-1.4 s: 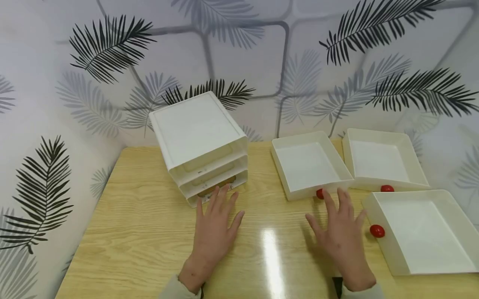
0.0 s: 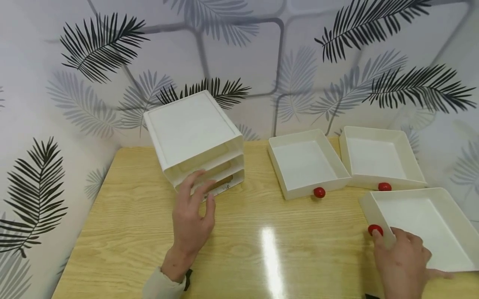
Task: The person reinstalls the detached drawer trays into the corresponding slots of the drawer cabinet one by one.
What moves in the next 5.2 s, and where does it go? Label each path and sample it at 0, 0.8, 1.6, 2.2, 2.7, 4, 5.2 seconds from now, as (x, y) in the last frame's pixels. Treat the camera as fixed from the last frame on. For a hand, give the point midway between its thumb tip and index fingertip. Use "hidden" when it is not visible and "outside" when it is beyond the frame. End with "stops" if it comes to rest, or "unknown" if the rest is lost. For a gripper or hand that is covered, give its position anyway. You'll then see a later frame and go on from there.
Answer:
white drawer tray with red knob: (422, 228) (420, 227) (426, 224) (410, 201) (373, 194) (317, 186) (282, 195)
left hand: (216, 183) (197, 169) (193, 161) (192, 160) (191, 161) (185, 159) (185, 159)
right hand: (371, 223) (377, 226) (387, 226) (365, 218) (342, 216) (305, 223) (282, 236)

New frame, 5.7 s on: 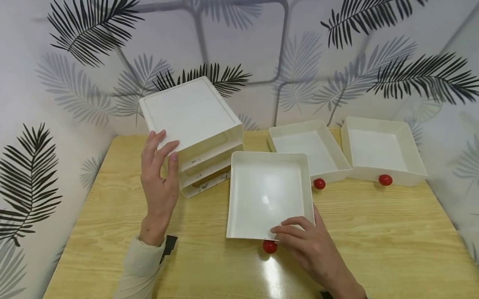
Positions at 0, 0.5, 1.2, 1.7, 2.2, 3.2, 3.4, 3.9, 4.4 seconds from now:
white drawer tray with red knob: (270, 197) (250, 211) (237, 222) (238, 213) (236, 213) (231, 212) (230, 211) (228, 205) (223, 200)
right hand: (273, 235) (263, 247) (252, 250) (255, 239) unknown

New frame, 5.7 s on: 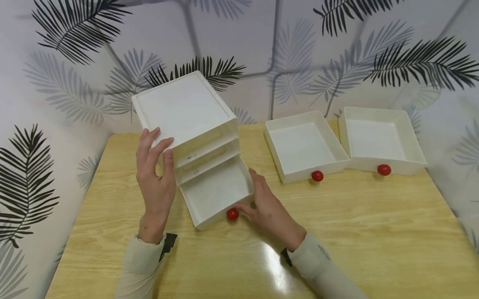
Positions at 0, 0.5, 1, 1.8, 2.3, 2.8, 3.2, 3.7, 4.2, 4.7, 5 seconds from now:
white drawer tray with red knob: (215, 184) (213, 183) (214, 182) (212, 179) (211, 177) (211, 177) (211, 178) (210, 176) stops
right hand: (244, 184) (242, 180) (241, 178) (238, 173) (236, 170) (237, 168) (238, 168) (238, 165) stops

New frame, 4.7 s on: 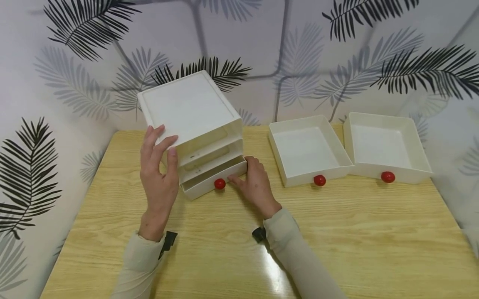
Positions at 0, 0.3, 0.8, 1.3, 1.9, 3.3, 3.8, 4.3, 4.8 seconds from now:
right hand: (238, 167) (237, 165) (237, 166) (237, 166) (241, 166) (276, 160) (296, 162) (305, 164) (301, 170)

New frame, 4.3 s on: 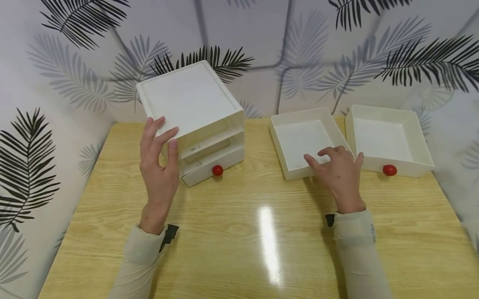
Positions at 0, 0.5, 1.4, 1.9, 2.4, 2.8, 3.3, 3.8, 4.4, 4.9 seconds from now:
white drawer tray with red knob: (309, 142) (306, 145) (302, 147) (299, 148) (293, 153) (286, 158) (289, 163) (292, 168) (269, 179) (250, 181)
right hand: (307, 157) (303, 164) (299, 172) (300, 172) (295, 177) (292, 184) (298, 191) (302, 196) (287, 207) (273, 208)

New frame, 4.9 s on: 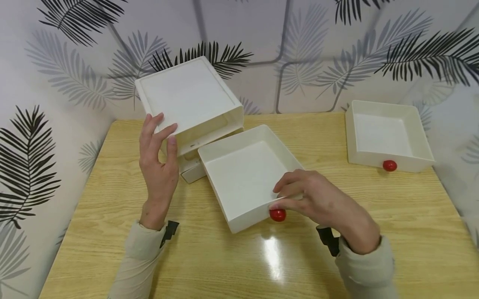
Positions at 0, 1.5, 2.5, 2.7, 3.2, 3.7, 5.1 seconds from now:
white drawer tray with red knob: (249, 177) (239, 183) (228, 186) (225, 180) (218, 169) (217, 164) (213, 156)
right hand: (273, 204) (258, 210) (249, 213) (246, 208) (241, 192) (245, 163) (240, 149)

